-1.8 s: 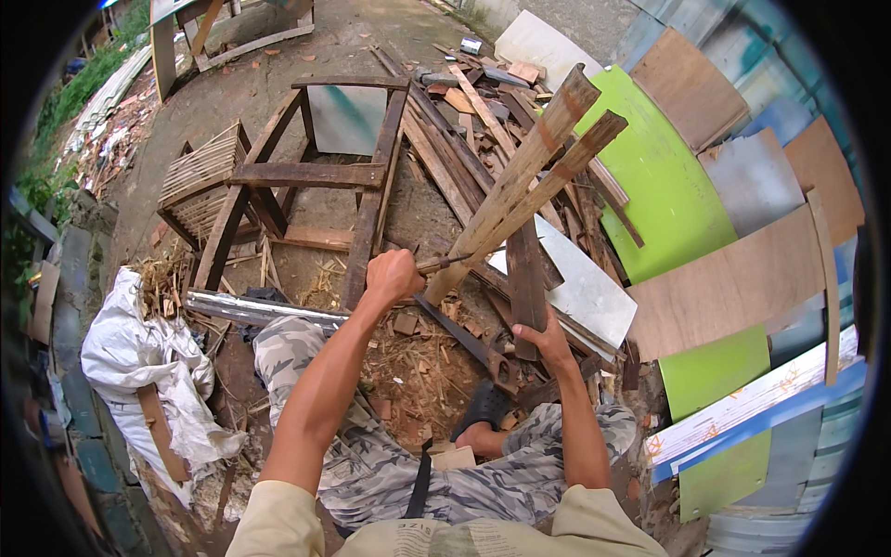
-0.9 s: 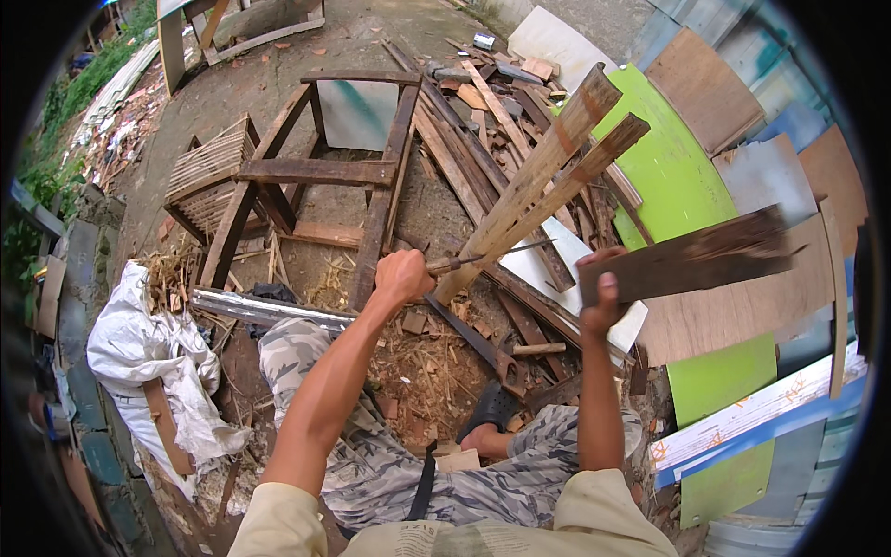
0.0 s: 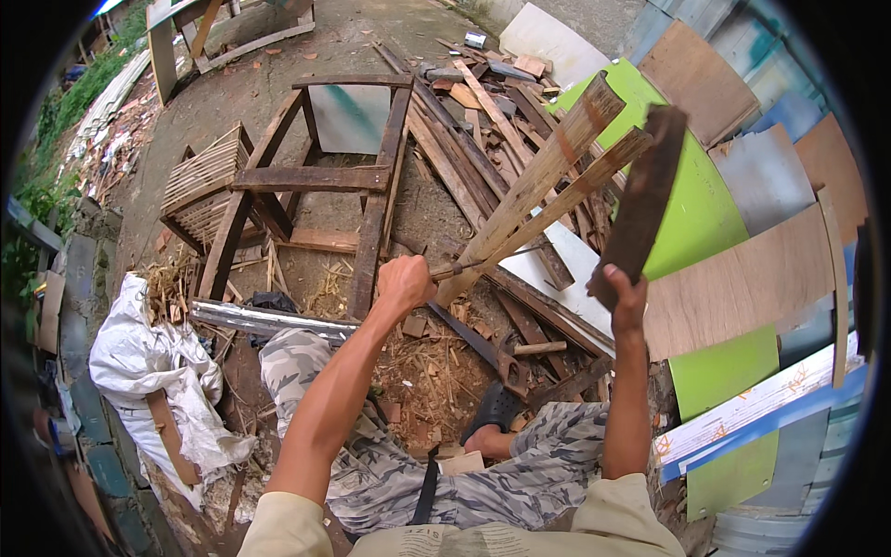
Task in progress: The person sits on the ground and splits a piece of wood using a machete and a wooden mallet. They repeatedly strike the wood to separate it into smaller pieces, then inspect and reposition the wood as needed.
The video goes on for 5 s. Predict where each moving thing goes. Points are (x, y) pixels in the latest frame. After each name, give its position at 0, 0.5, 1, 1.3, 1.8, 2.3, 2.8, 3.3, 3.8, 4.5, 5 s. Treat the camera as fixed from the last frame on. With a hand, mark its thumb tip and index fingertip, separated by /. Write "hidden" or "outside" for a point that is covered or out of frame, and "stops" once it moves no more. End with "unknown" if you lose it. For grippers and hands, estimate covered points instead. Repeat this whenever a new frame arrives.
split bamboo piece: (536, 199) (540, 201) (532, 199) (524, 195) (507, 182) (516, 184) (530, 192) (546, 200) (551, 194) stops
machete: (462, 267) (465, 266) (471, 264) (473, 260) (464, 262) (461, 262) (473, 261) (485, 260) (476, 263) stops
dark wooden block: (640, 206) (599, 229) (546, 309) (486, 363) (442, 381) stops
claw hammer: (540, 348) (540, 348) (540, 348) (540, 348) (535, 350) (525, 359) (524, 355) (570, 310) (546, 257) (570, 279) (523, 263)
left hand: (421, 286)/(413, 281) (426, 281)/(418, 275) (431, 283)/(417, 277) (426, 278)/(416, 271) (418, 279)/(411, 269) (421, 282)/(407, 278) (431, 280)/(417, 275) (436, 280)/(431, 279) (438, 279)/(433, 275) (445, 287)/(434, 283) (442, 289)/(430, 283)
right hand: (611, 270)/(601, 265) (586, 277)/(579, 282) (518, 340)/(518, 348) (479, 399)/(488, 401) (535, 358)/(538, 347) (529, 364)/(530, 356) (519, 371)/(527, 363) (552, 329)/(559, 320) (536, 279)/(544, 284) (556, 301)/(561, 305) (514, 284)/(523, 291)

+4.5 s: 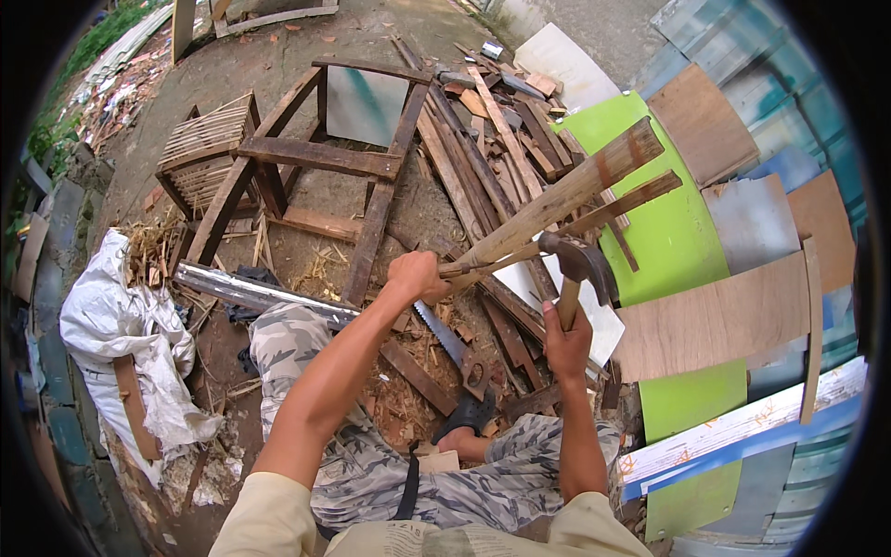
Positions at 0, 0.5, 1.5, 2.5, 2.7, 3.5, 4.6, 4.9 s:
split bamboo piece: (550, 213) (552, 207) (556, 216) (563, 216) (560, 217) (539, 214) (561, 229) (551, 221)
claw hammer: (572, 283) (530, 263) (507, 288) (673, 273) (624, 269) (540, 292) (526, 289) (626, 259)
left hand: (436, 282)/(425, 277) (432, 284)/(420, 276) (432, 283)/(431, 277) (455, 288)/(444, 275) (445, 286)/(435, 277) (424, 274)/(419, 271) (430, 287)/(424, 282) (426, 284)/(419, 281)
right hand: (549, 305)/(551, 311) (507, 286)/(514, 293) (495, 302)/(506, 305) (641, 272)/(633, 289) (590, 274)/(585, 288) (525, 313)/(530, 321) (510, 305)/(517, 306) (589, 264)/(588, 279)

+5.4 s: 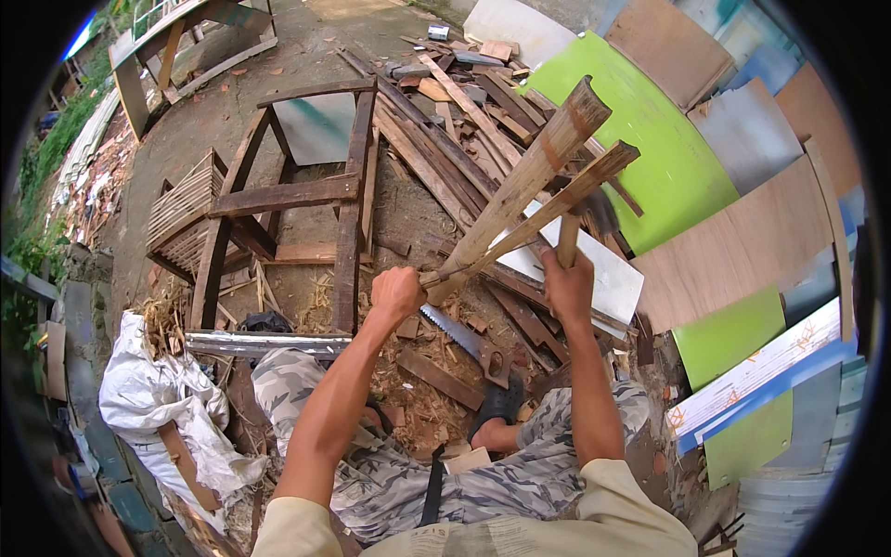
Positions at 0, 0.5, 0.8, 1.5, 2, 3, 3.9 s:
split bamboo piece: (518, 198) (519, 192) (534, 193) (515, 186) (523, 193) (495, 183) (512, 190)
claw hammer: (569, 234) (556, 249) (527, 282) (511, 276) (515, 280) (550, 242) (513, 250)
left hand: (416, 290)/(407, 289) (416, 287)/(409, 285) (419, 290)/(410, 286) (417, 290)/(408, 284) (424, 286)/(418, 278) (420, 285)/(406, 280) (435, 292)/(409, 289)
right hand: (546, 250)/(548, 264) (540, 274)/(546, 271) (520, 288)/(525, 294) (505, 294)/(513, 299) (504, 302)/(516, 307) (509, 251)/(516, 261) (487, 243)/(493, 245)

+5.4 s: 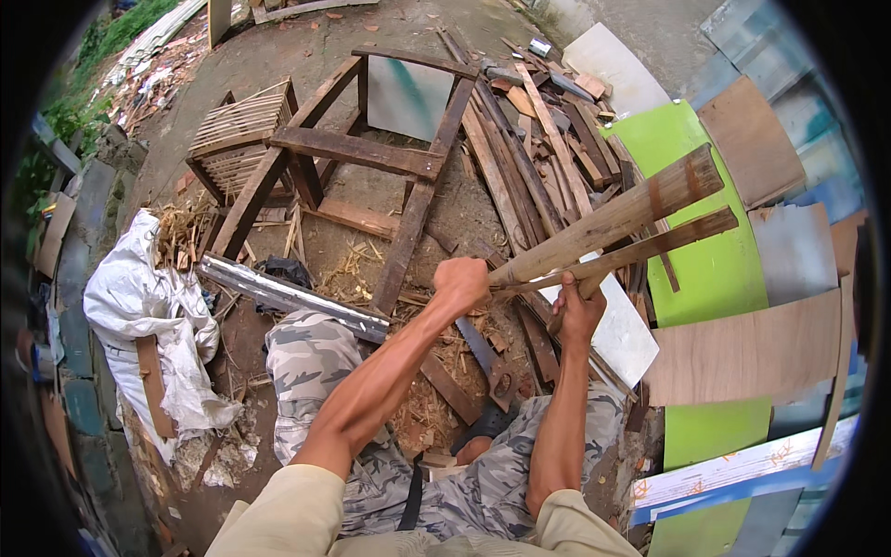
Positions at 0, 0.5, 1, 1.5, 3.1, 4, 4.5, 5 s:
split bamboo piece: (606, 230) (592, 222) (608, 262) (621, 329) (319, 253) (295, 239) (282, 231) (430, 151)
machete: (508, 284) (502, 280) (516, 304) (568, 348) (451, 285) (430, 270) (421, 263) (465, 259)
claw hammer: (588, 285) (586, 287) (606, 324) (599, 366) (598, 352) (534, 309) (504, 384) (547, 369)
left hand: (476, 293)/(472, 287) (491, 305)/(462, 277) (597, 226)/(582, 234) (619, 292)/(599, 306) (310, 186)/(316, 220) (259, 164)/(277, 202) (290, 171)/(296, 198) (404, 151)/(439, 158)
right hand: (567, 269)/(567, 274) (552, 268)/(553, 272) (560, 303)/(558, 302) (600, 353)/(591, 339) (559, 346)/(555, 357) (512, 309)/(508, 322) (484, 379)/(497, 401) (522, 365)/(528, 390)

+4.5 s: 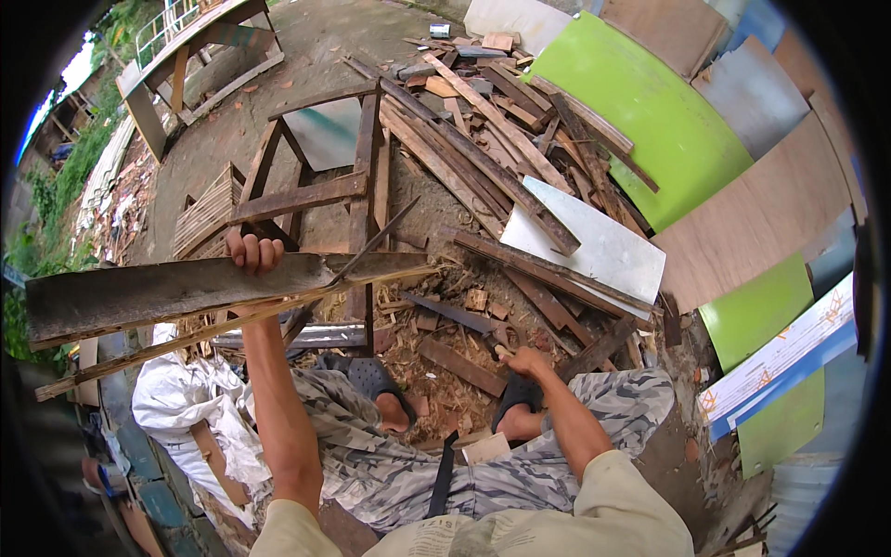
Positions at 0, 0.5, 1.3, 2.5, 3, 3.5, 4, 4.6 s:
split bamboo piece: (237, 287) (329, 181) (331, 152) (377, 116) (379, 118) (498, 130) (621, 290) (610, 317)
machete: (348, 269) (399, 251) (394, 246) (422, 226) (419, 226) (480, 213) (628, 253) (669, 288)
claw hammer: (505, 350) (526, 318) (515, 332) hidden hidden (507, 336) stops
left hand: (225, 245)/(238, 260) (308, 191)/(341, 182) (290, 169)/(303, 150) (351, 130)/(371, 160) (351, 116)/(380, 135) (430, 132)/(428, 144) (459, 285)/(444, 250) (484, 321)/(494, 299)
right hand: (497, 353)/(520, 369) (523, 326)/(540, 348) (516, 328)/(529, 322) (405, 245)/(417, 246) (406, 237)/(418, 233) (468, 235)/(478, 243) (569, 306)/(573, 312) (578, 327)/(580, 335)

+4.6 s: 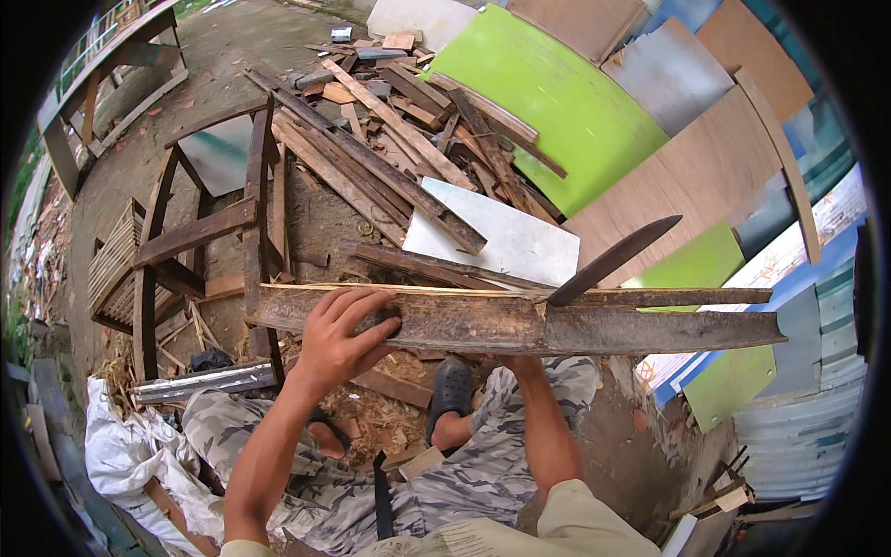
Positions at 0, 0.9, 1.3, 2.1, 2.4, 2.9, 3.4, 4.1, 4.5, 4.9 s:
split bamboo piece: (522, 320) (511, 265) (468, 99) (387, 63) (415, 52) (380, 96) (410, 105) (377, 84) (367, 31) (369, 94)
machete: (585, 278) (534, 227) (441, 146) (378, 115) (403, 93) (377, 177) (380, 180) (369, 156) (360, 92) (371, 184)
left hand: (385, 347)/(391, 324) (377, 305)/(361, 284) (265, 244)/(255, 232) (232, 247)/(232, 245) (232, 248)/(234, 247) (238, 243)/(239, 242) (239, 240)/(242, 241) (263, 245)/(264, 246) (251, 238)/(255, 240) (250, 233)/(256, 233)
right hand: (491, 332)/(495, 340) (478, 306)/(484, 316) (421, 206)/(436, 218) (367, 166)/(378, 172) (379, 150)/(386, 159) (368, 209)/(377, 211) (371, 210)/(381, 199) (366, 173)/(370, 175) (362, 140)/(368, 137) (379, 212)/(386, 200)

